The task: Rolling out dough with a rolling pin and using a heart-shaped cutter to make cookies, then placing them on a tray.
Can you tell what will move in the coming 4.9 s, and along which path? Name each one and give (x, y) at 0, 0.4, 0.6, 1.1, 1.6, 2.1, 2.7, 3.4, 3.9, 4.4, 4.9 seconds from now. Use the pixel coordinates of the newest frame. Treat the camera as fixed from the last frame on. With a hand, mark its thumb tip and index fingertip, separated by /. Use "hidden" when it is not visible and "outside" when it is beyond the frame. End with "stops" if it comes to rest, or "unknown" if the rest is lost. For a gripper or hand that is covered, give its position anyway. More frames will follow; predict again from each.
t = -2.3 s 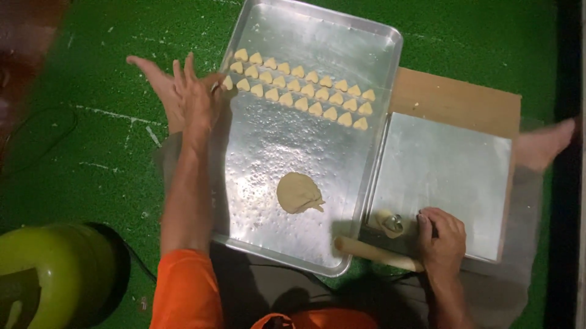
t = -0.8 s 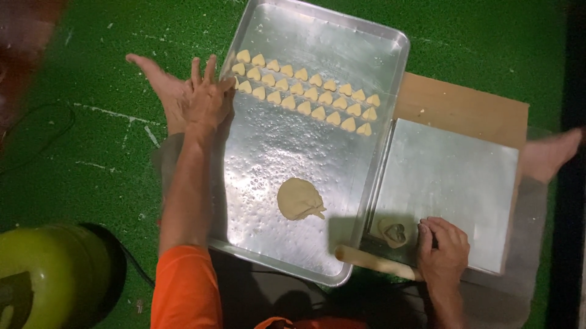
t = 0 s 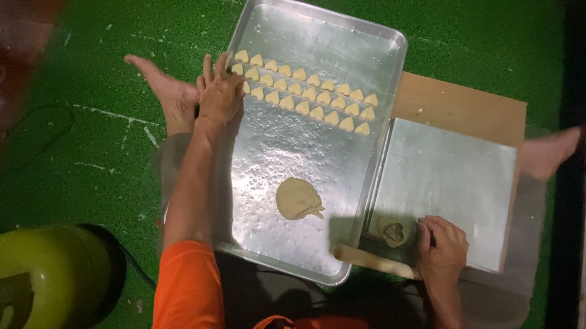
metal heart-shaped cookie cutter: (394, 232) (394, 232) (394, 232) (394, 232) (397, 226) (386, 230) (437, 242) (443, 240) stops
small piece of dough: (390, 231) (390, 231) (390, 231) (390, 231) (390, 231) (375, 239) (307, 206) hidden hidden hidden (346, 247)
left hand: (240, 86)/(242, 87) (232, 83)/(210, 68) (233, 89)/(234, 86) (327, 219)/(332, 200) (343, 221)/(343, 216) (379, 255)/(382, 230) (306, 212)/(317, 202) (359, 199)/(340, 208) (370, 203)/(356, 214) (366, 206)/(355, 211) (341, 228)/(344, 195)
right hand: (422, 229)/(424, 223) (421, 232)/(423, 224) (421, 230)/(425, 223) (426, 221)/(423, 221) (393, 237)/(396, 229) (382, 243)/(384, 245) (430, 243)/(431, 246) (512, 246)/(533, 248) (525, 257)/(555, 259) (528, 257)/(564, 259) (347, 248)/(346, 237)

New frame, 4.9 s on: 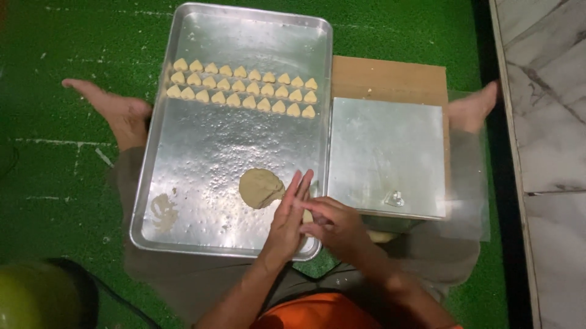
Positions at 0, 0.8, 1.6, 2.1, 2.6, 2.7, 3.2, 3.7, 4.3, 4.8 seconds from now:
small piece of dough: (308, 218) (279, 181) (279, 187) (289, 192) (365, 194) (345, 202) (343, 204) (344, 203) (356, 195) (354, 204)
left hand: (297, 198)/(296, 169) (270, 194)/(270, 170) (269, 192)/(276, 176) (268, 194)/(277, 177) (283, 199)/(286, 179) (303, 209)/(308, 193) (340, 212)/(342, 201) (345, 207)/(348, 200) (349, 208)/(352, 203) (351, 220)/(352, 204)
right hand: (309, 218)/(307, 209) (277, 184)/(275, 179) (281, 196)/(281, 190) (298, 203)/(294, 198) (370, 201)/(362, 194) (354, 206)/(348, 203) (352, 216)/(345, 202) (350, 208)/(345, 194) (361, 202)/(359, 194) (359, 207)/(367, 198)

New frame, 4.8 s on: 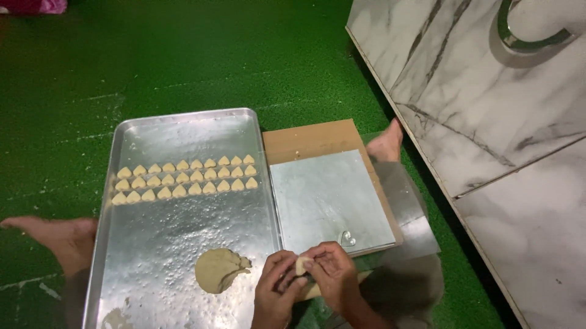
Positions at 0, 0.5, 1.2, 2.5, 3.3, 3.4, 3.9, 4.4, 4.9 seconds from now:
small piece of dough: (301, 265) (298, 261) (297, 252) (297, 249) (297, 256) (295, 261) (296, 252) stops
left hand: (303, 283)/(300, 266) (292, 266)/(289, 255) (292, 262)/(293, 253) (289, 264)/(291, 252) (291, 268)/(287, 248) (292, 270)/(291, 255) (290, 252)/(290, 243) (289, 251)/(297, 254) (292, 259)/(298, 250)
right hand: (306, 267)/(311, 256) (298, 274)/(295, 253) (297, 262)/(291, 243) (298, 263)/(297, 238) (299, 263)/(293, 250) (301, 263)/(293, 258) (300, 263)/(294, 242) (306, 259)/(309, 242) (307, 258)/(301, 253)

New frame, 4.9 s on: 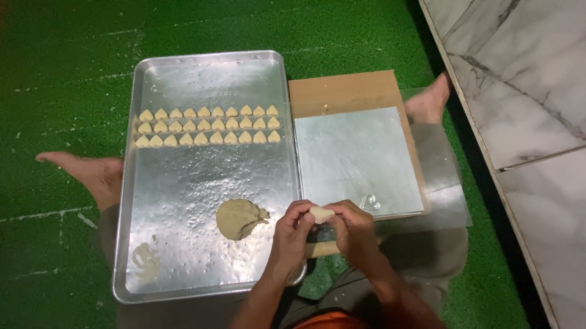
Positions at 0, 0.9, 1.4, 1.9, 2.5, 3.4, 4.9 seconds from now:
metal heart-shaped cookie cutter: (371, 202) (371, 202) (371, 202) (371, 202) (371, 202) (359, 206) (318, 231)
small piece of dough: (320, 214) (317, 215) (327, 211) (322, 210) (320, 219) (287, 198) (332, 194)
left hand: (314, 216)/(320, 207) (315, 222)/(315, 207) (319, 220)/(321, 208) (316, 213)/(318, 204) (318, 219)/(317, 207) (286, 198)/(285, 186) (310, 207)/(316, 199)
right hand: (329, 216)/(324, 211) (325, 218)/(320, 214) (325, 217)/(332, 194) (327, 218)/(333, 201) (327, 212)/(321, 206) (348, 208)/(357, 196) (347, 203)/(346, 203)

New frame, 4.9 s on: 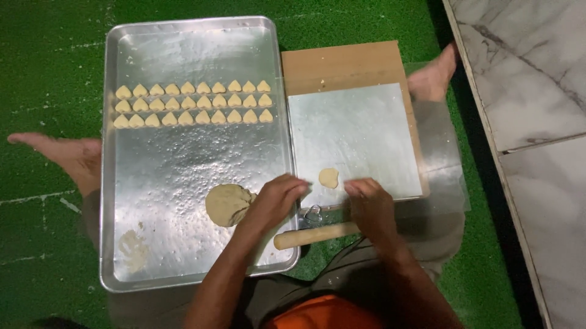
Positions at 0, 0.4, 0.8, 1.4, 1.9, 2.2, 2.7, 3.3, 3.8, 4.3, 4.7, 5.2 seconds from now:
wooden rolling pin: (324, 233) (327, 238) (313, 236) (361, 177) (362, 169) (359, 158) (354, 151) (356, 160) (358, 164) (361, 169) (359, 181) (359, 162)
left hand: (306, 194)/(312, 185) (293, 258)/(294, 239) (237, 235)/(244, 227) (291, 171)/(292, 185) (294, 168)/(294, 153) (295, 154)/(289, 137) (295, 134)/(291, 128) (296, 147)/(290, 130) (297, 157)/(295, 140) (298, 168)/(298, 152) (297, 183)/(297, 164) (293, 156)/(291, 136)
right hand: (346, 188)/(344, 188) (342, 251)/(344, 238) (354, 237)/(358, 232) (386, 182)/(381, 169) (386, 171)/(382, 154) (378, 148)/(376, 130) (376, 133)/(376, 114) (376, 147)/(376, 132) (381, 156)/(380, 138) (381, 166)/(382, 146) (378, 189)/(383, 165) (380, 155)/(381, 136)

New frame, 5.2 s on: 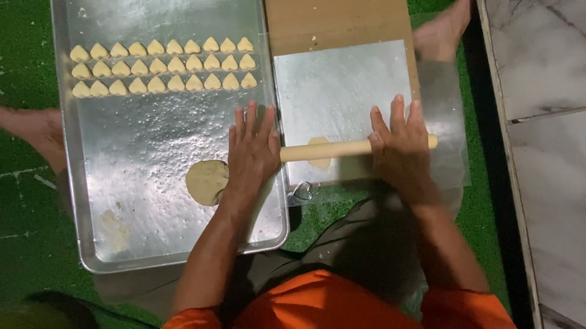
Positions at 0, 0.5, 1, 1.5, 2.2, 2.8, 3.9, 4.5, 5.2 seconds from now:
wooden rolling pin: (346, 149) (343, 136) (346, 149) (349, 159) (345, 138) (349, 159) (333, 68) (340, 81) (340, 83)
left hand: (275, 133)/(272, 109) (278, 104)/(266, 85) (282, 134)/(276, 113) (286, 153)/(282, 131) (284, 114)/(274, 93) (291, 158)/(284, 131) (290, 106)/(292, 81) (276, 119)/(289, 96) (276, 122)/(289, 98)
right hand: (373, 130)/(375, 107) (369, 109)/(370, 86) (374, 135)/(373, 111) (373, 157)/(374, 131) (367, 120)/(370, 97) (372, 167)/(375, 137) (354, 75)/(355, 60) (326, 135)/(320, 126) (321, 134)/(317, 133)

